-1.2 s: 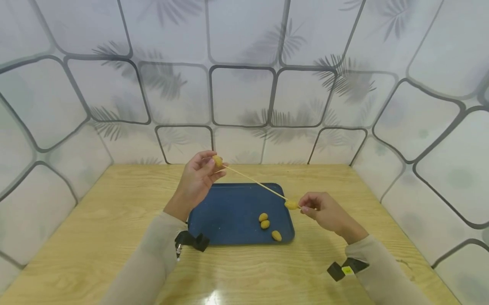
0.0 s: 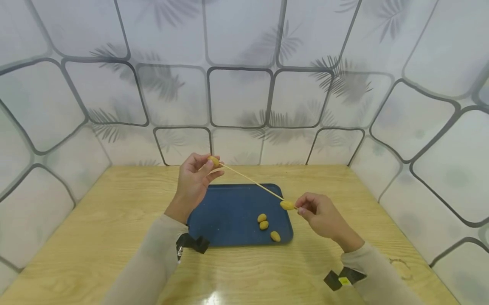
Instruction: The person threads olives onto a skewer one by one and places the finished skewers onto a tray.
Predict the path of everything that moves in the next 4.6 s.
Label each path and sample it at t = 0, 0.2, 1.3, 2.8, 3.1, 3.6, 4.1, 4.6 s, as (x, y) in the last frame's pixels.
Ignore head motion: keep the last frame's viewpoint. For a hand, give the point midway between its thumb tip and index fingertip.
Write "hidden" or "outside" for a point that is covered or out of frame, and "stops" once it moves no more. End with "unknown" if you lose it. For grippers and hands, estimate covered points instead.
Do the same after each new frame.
wooden skewer: (257, 184) (257, 184) (249, 184) (244, 180) (242, 179) (239, 175) stops
yellow olive: (287, 205) (288, 205) (275, 210) (265, 204) (265, 203) (263, 201) stops
yellow olive: (214, 161) (214, 161) (213, 158) (218, 159) (221, 161) (222, 162) (223, 163) (226, 165)
left hand: (213, 160) (213, 160) (209, 153) (215, 159) (217, 160) (221, 159) (222, 162) (224, 162)
right hand: (297, 210) (297, 210) (283, 216) (273, 210) (273, 209) (272, 207) stops

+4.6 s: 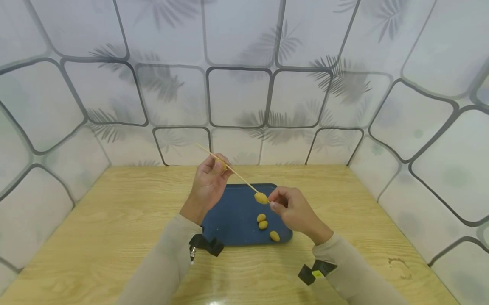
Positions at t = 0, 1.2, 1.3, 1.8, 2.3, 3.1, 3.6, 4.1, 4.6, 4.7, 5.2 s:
wooden skewer: (235, 173) (230, 165) (230, 165) (227, 160) (226, 157) (227, 154) (228, 156) (230, 157) (240, 166) (244, 167) (265, 169)
yellow olive: (261, 198) (256, 193) (256, 193) (253, 189) (252, 185) (253, 179) (256, 182) (256, 183) (264, 190) (267, 190) (283, 189)
yellow olive: (225, 164) (231, 167) (232, 167) (233, 168) (237, 170) (243, 171) (245, 174) (246, 175) (254, 181) (257, 182) (273, 180)
left hand: (223, 162) (233, 167) (234, 168) (236, 169) (239, 169) (243, 169) (245, 172) (246, 172) (255, 180) (257, 180) (257, 187)
right hand: (270, 205) (263, 199) (263, 199) (261, 195) (259, 192) (260, 186) (262, 188) (262, 190) (271, 196) (274, 195) (290, 195)

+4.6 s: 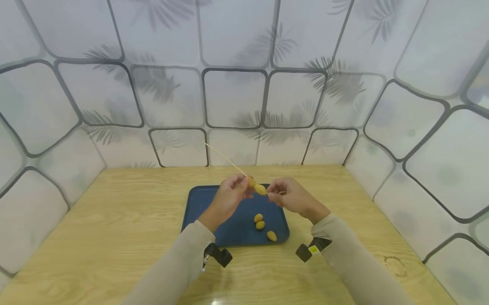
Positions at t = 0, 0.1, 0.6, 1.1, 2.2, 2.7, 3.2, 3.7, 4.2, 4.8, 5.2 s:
wooden skewer: (236, 167) (240, 168) (261, 169) (275, 170) (274, 170) (274, 170) (274, 171) (274, 172) (268, 174) (267, 178) (267, 180)
yellow olive: (261, 190) (263, 190) (279, 189) (291, 191) (292, 194) (292, 194) (293, 193) (293, 195) (290, 198) (290, 203) (291, 204)
yellow olive: (251, 181) (253, 182) (270, 180) (282, 182) (283, 185) (283, 184) (283, 183) (283, 185) (280, 189) (280, 194) (280, 196)
yellow olive: (258, 218) (258, 218) (258, 218) (258, 218) (258, 217) (255, 214) (248, 195) (239, 184) (229, 176) (220, 173) (221, 169)
left hand: (252, 180) (253, 180) (253, 187) (257, 201) (260, 216) (257, 212) (251, 194) (241, 181) (231, 173) (224, 172) (220, 166)
right hand: (268, 196) (271, 195) (286, 195) (297, 197) (297, 200) (298, 201) (298, 200) (298, 202) (296, 204) (296, 209) (298, 210)

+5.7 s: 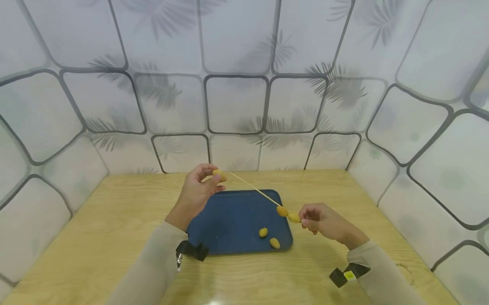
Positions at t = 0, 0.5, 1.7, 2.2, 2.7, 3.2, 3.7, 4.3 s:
left hand: (220, 172) (218, 165) (216, 167) (215, 165) stops

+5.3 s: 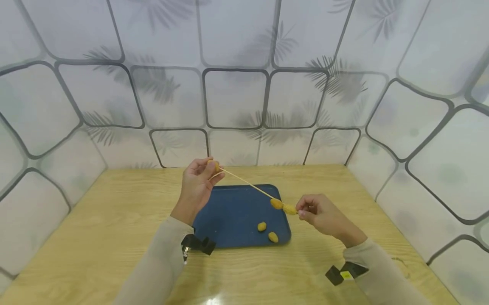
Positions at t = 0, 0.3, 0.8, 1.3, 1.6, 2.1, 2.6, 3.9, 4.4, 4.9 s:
wooden skewer: (256, 188) (255, 188) (253, 188) (251, 188) (250, 188) (247, 186) (246, 185) (244, 189) stops
yellow olive: (290, 209) (288, 209) (285, 211) (283, 212) (281, 212) (279, 211) (276, 209) (273, 215) stops
yellow olive: (277, 203) (275, 203) (273, 204) (271, 205) (269, 206) (267, 203) (264, 203) (262, 209) stops
right hand: (298, 214) (295, 215) (292, 216) (290, 217) (288, 217) (286, 215) (283, 215) (280, 220) stops

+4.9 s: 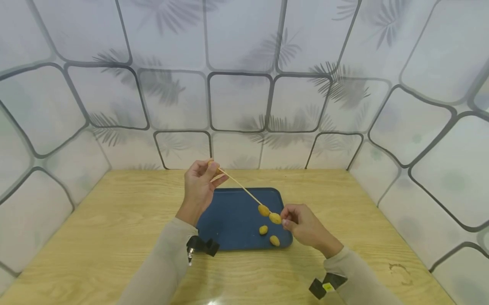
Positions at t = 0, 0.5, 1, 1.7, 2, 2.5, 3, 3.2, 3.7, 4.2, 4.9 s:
wooden skewer: (246, 191) (243, 182) (245, 178) (248, 181) (256, 191) (258, 198) (258, 198) (258, 196) (257, 192) stops
yellow olive: (275, 218) (274, 205) (277, 194) (279, 202) (281, 213) (281, 224) hidden hidden hidden hidden (274, 215)
yellow olive: (264, 210) (262, 199) (264, 191) (269, 196) (271, 206) (269, 215) hidden hidden hidden hidden hidden
yellow olive: (215, 169) (209, 163) (205, 162) (212, 165) (220, 168) (220, 167) (218, 166) (218, 166) (218, 166) (220, 169) (229, 175)
left hand: (216, 161) (207, 155) (202, 155) (212, 160) (219, 163) (219, 163) (221, 165) (222, 165) (223, 166) (224, 168) (232, 172)
right hand: (282, 223) (279, 209) (283, 194) (270, 191) (258, 194) (254, 199) (255, 198) (256, 196) (256, 194) (255, 194) (245, 188)

